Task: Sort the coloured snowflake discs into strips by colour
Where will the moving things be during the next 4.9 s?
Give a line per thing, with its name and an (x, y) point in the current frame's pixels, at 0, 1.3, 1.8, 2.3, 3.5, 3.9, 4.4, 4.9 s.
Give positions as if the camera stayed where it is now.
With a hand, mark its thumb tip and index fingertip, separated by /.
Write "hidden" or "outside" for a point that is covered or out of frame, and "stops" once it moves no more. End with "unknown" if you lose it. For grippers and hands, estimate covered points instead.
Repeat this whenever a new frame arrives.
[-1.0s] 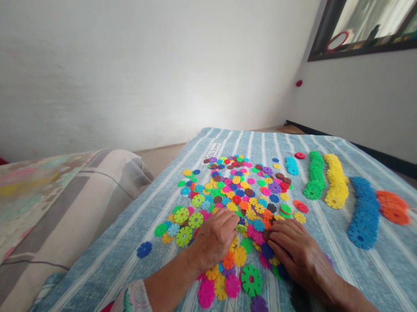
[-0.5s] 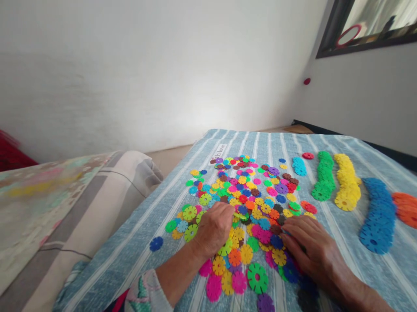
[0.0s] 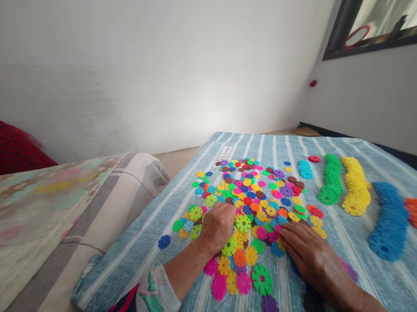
lime green snowflake disc: (243, 223) (231, 238) (230, 247) stops
left hand: (232, 211)/(234, 218) (237, 212)/(242, 213) (227, 208)/(232, 209) (226, 209)/(230, 211) (258, 245)/(257, 239) (240, 223)/(240, 212) (244, 228)/(245, 220) (245, 226)/(247, 226)

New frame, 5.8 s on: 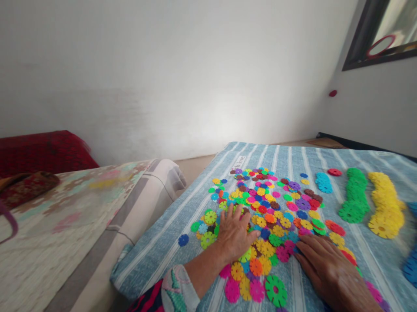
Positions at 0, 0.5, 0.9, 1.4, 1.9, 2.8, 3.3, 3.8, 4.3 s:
left hand: (259, 234)/(251, 217) (245, 218)/(242, 211) (246, 215)/(242, 206) (264, 236)/(258, 218) (284, 216)/(280, 217) (301, 210)/(294, 202) (293, 181)/(289, 178) (297, 187)/(291, 181) (296, 189)/(291, 184)
right hand: (298, 254)/(294, 246) (298, 255)/(294, 248) (298, 252)/(294, 249) (298, 249)/(294, 249) (296, 247)/(295, 256) (289, 247)/(280, 247) (288, 242)/(279, 243) (282, 243)/(276, 244) (284, 244)/(277, 244)

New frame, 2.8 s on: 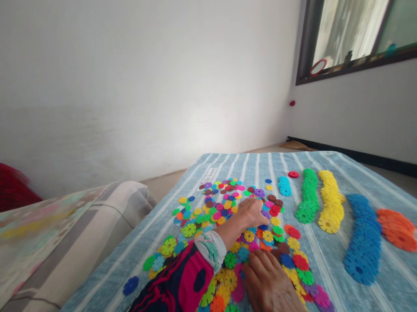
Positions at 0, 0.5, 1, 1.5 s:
left hand: (266, 223)/(260, 215) (260, 192)/(257, 189) (264, 198)/(259, 191) (263, 200)/(258, 195)

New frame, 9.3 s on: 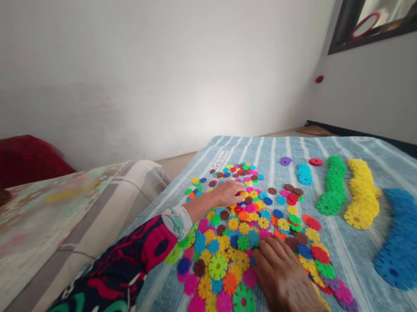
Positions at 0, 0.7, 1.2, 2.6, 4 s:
right hand: (261, 264)/(251, 258) (261, 271)/(254, 261) (263, 266)/(263, 258) (274, 261)/(275, 272) (252, 282)/(253, 275)

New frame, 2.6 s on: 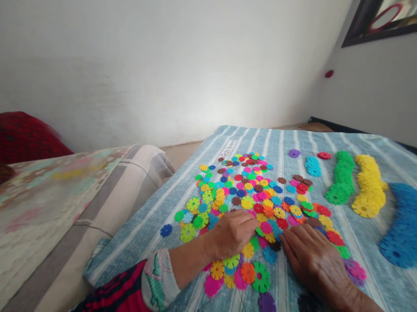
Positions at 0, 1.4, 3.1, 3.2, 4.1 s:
left hand: (255, 229)/(256, 231) (241, 208)/(247, 207) (242, 213)/(245, 214) (238, 210)/(240, 209) (218, 194)/(223, 195)
right hand: (287, 238)/(285, 248) (267, 255)/(267, 250) (267, 268)/(261, 248) (268, 265)/(264, 247) (270, 262)/(268, 242)

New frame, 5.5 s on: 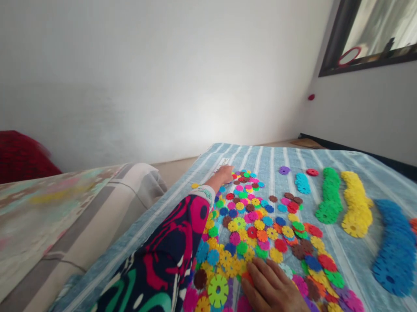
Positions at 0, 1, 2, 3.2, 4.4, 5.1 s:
lime green snowflake disc: hidden (225, 170) (185, 207) (183, 229) (185, 231) (185, 234)
left hand: (235, 175)/(235, 170) (225, 171)/(226, 166) (187, 207)/(183, 204) (179, 232)/(190, 224) (182, 236)/(188, 221) (182, 236)/(192, 224)
right hand: (245, 311)/(243, 284) (245, 306)/(242, 283) outside/(244, 287) (249, 303)/(242, 287) (251, 310)/(242, 288) (252, 311)/(244, 287)

